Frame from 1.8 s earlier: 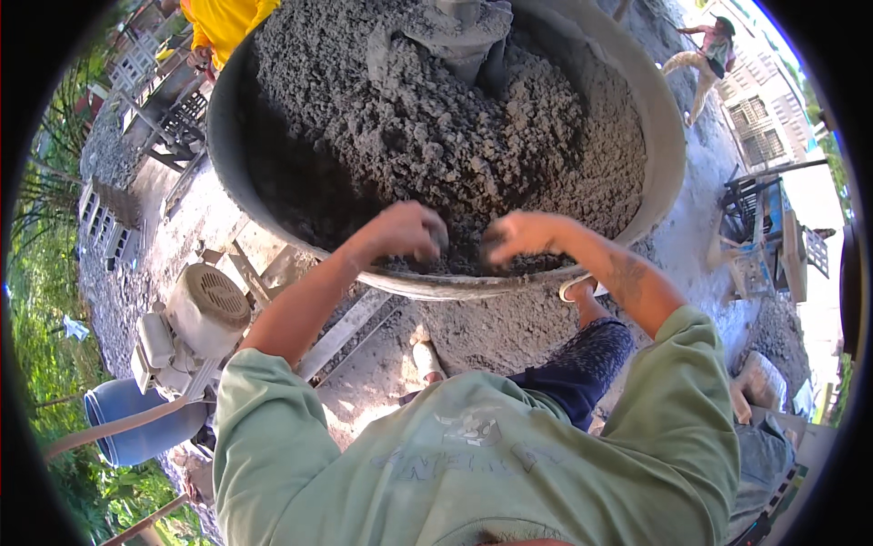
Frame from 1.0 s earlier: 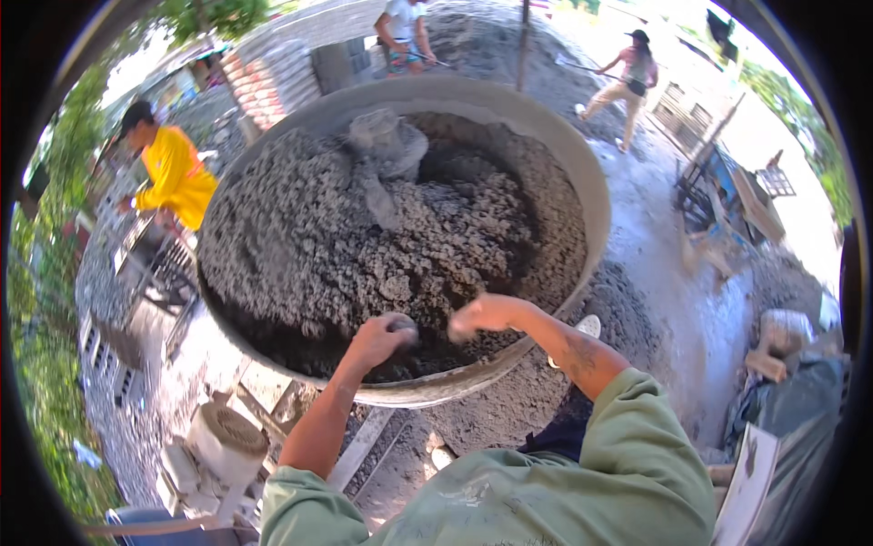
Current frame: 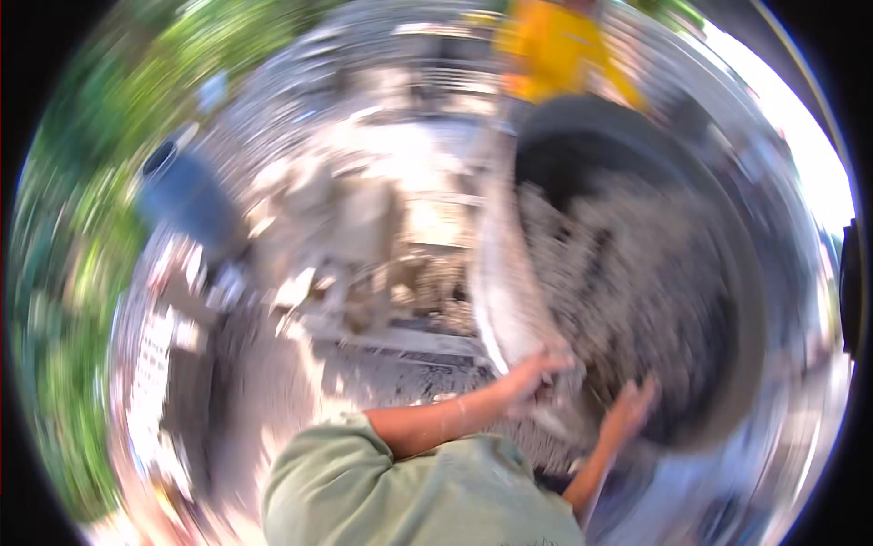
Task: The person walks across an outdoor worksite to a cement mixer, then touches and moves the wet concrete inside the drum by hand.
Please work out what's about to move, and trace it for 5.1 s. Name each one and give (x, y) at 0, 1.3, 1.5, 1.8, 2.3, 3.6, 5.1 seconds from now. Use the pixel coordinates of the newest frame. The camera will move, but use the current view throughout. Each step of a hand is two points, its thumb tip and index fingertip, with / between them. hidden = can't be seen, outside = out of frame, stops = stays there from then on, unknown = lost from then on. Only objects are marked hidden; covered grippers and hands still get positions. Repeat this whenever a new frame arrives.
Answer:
left hand: (566, 361)/(565, 349) (563, 317)/(572, 303) (575, 291)/(580, 271) (564, 301)/(562, 294) (565, 304)/(558, 292) (559, 306)/(557, 287) (624, 321)/(635, 307)
right hand: (634, 384)/(650, 374) (659, 391)/(684, 384) (655, 397)/(677, 392) (655, 402)/(659, 398) (651, 396)/(644, 398) (654, 400)/(645, 396) (666, 401)/(646, 406)

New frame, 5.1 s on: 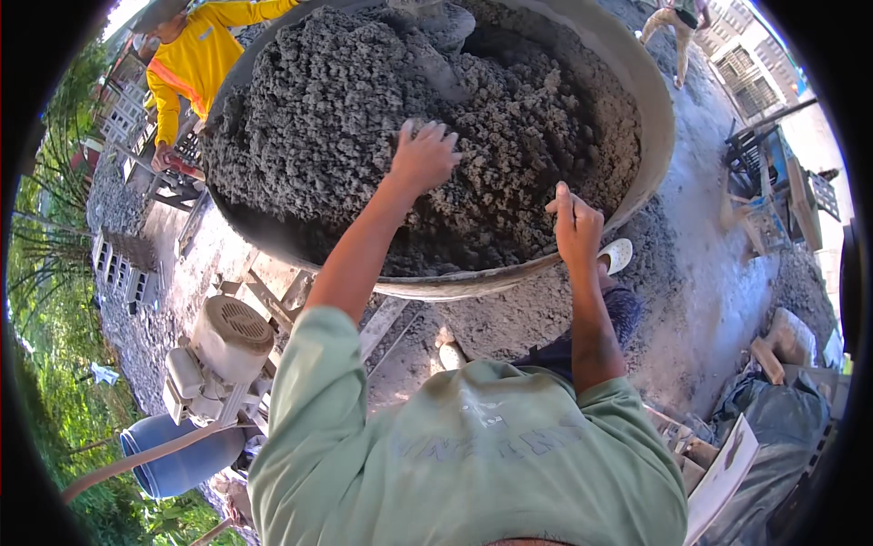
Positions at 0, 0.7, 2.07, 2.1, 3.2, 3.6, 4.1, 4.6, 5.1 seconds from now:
small grey concrete lump: hidden hidden hidden hidden (497, 272) (473, 248) (436, 213) (436, 226) (425, 231)
left hand: (452, 158)/(450, 135) (432, 146)/(438, 124) (367, 230)/(363, 228) (365, 230)/(360, 229) (476, 282)/(480, 283) (479, 288)/(491, 286) (446, 221)/(446, 212) (445, 249)/(450, 246) (431, 223)/(434, 223)
right hand: (563, 185)/(554, 206) (477, 106)/(490, 83) (547, 225)/(548, 230) (555, 222)/(554, 231) (559, 222)/(561, 213) (560, 251)/(550, 234) (498, 241)/(498, 233) (477, 237)/(471, 232) (463, 230)/(466, 223)

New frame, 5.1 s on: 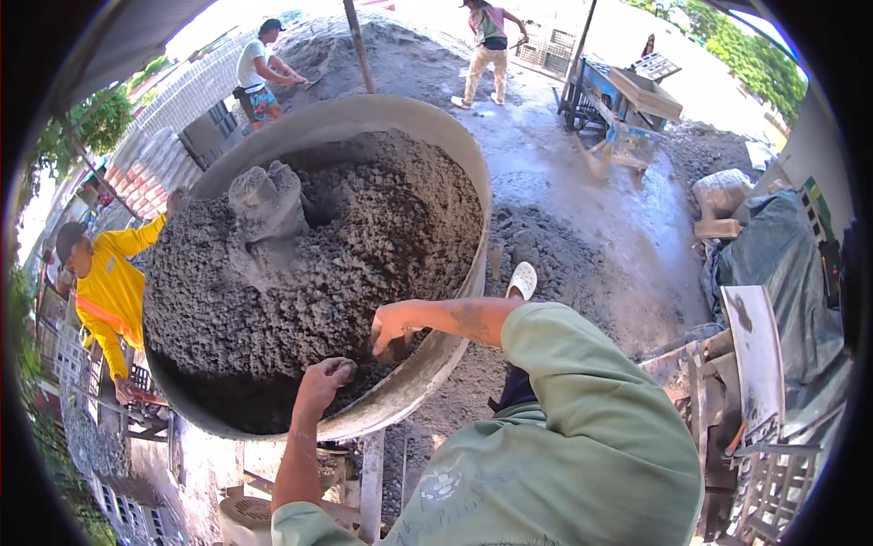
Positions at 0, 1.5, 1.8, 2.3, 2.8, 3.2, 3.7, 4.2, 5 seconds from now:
left hand: (344, 362)/(349, 360) outside (264, 406)/(240, 392) (236, 400)/(224, 387) (274, 393)/(245, 379) (278, 391)/(254, 381) (279, 386)/(264, 384) (283, 388)/(275, 388) (284, 389)/(272, 386)
right hand: (372, 352)/(373, 345) (381, 298)/(373, 293) (383, 290)/(381, 261) (384, 295)/(380, 288) (388, 311)/(381, 294) (382, 314)/(385, 295) (382, 306)/(386, 290) (382, 312)/(388, 299) (380, 315)/(386, 303)

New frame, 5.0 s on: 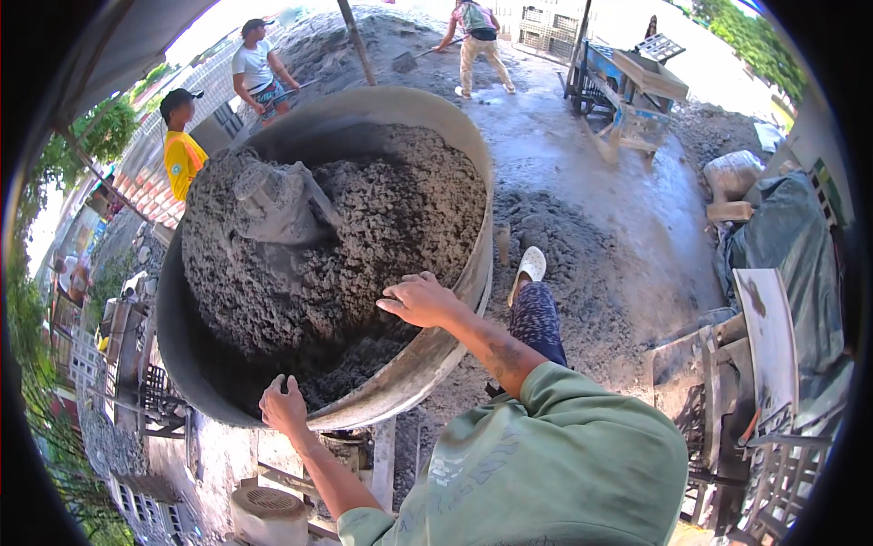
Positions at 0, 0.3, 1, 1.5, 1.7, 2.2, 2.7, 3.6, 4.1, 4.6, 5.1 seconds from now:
left hand: (292, 380)/(281, 378) (285, 376)/(285, 383) (279, 374)/(239, 376) (272, 377)/(233, 386) (279, 377)/(239, 383) (279, 377)/(246, 379) (289, 385)/(250, 375) (296, 389)/(264, 373) (295, 389)/(280, 383) (298, 387)/(285, 382) (296, 384)/(295, 388)
right hand: (383, 305)/(390, 293) (383, 304)/(390, 293) (384, 291)/(391, 259) (388, 283)/(395, 247) (386, 285)/(392, 250) (394, 279)/(399, 246) (405, 273)/(411, 240) (413, 284)/(408, 272) (406, 280)/(411, 281) (401, 294)/(416, 296) (409, 294)/(415, 295)

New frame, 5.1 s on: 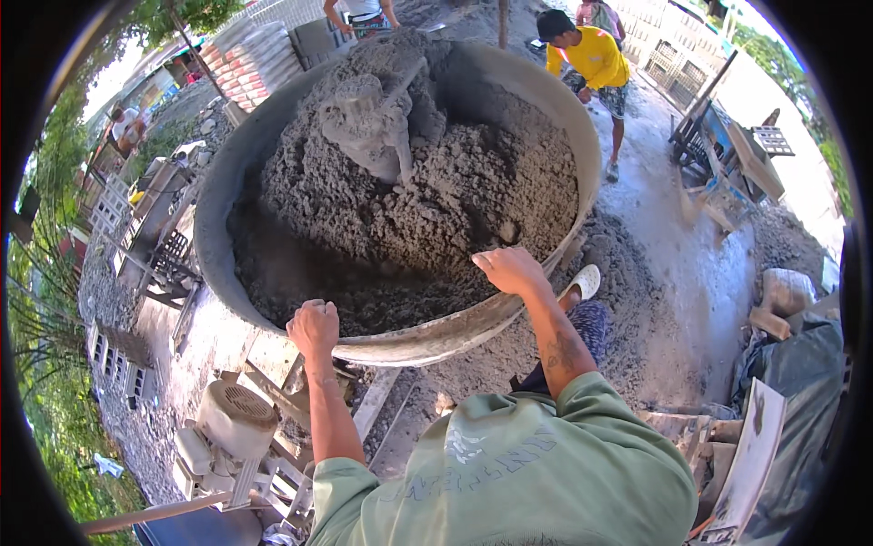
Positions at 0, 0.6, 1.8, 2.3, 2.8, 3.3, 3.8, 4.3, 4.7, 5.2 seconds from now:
left hand: (329, 300)/(324, 305) (332, 302)/(323, 297) (329, 300)/(321, 297) (329, 301)/(321, 300) (314, 298)/(315, 309) (321, 302)/(298, 297) (315, 296)/(295, 293) (310, 293)/(297, 288) (320, 299)/(310, 277) (319, 300)/(307, 272)
right hand: (479, 258)/(481, 262) (475, 259)/(478, 264) (472, 255)/(476, 264) (468, 256)/(475, 265) (478, 247)/(480, 234) (504, 230)/(525, 200) (486, 238)/(501, 207) (475, 247)/(480, 240) (482, 232)/(488, 228) (476, 235)/(481, 229)

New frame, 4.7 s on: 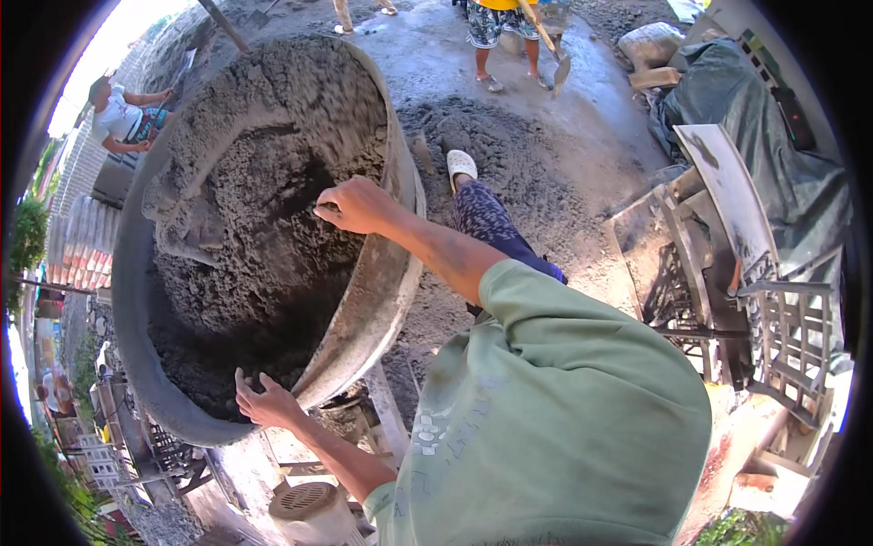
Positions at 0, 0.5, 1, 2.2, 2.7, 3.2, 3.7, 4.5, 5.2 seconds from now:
left hand: (260, 377)/(238, 369) (262, 377)/(234, 367) (249, 366)/(227, 351) (258, 344)/(248, 342) (251, 347)/(244, 348) (246, 351)/(240, 353) (236, 359)/(227, 361) (237, 373)/(220, 376) (232, 370)/(214, 373)
right hand: (319, 211)/(323, 203) (319, 217)/(321, 209) (307, 228)/(320, 221) (319, 196)/(332, 188) (314, 203)/(326, 196) (313, 207)/(324, 202) (314, 188)/(318, 176) (319, 191)/(326, 154) (307, 194)/(315, 150)

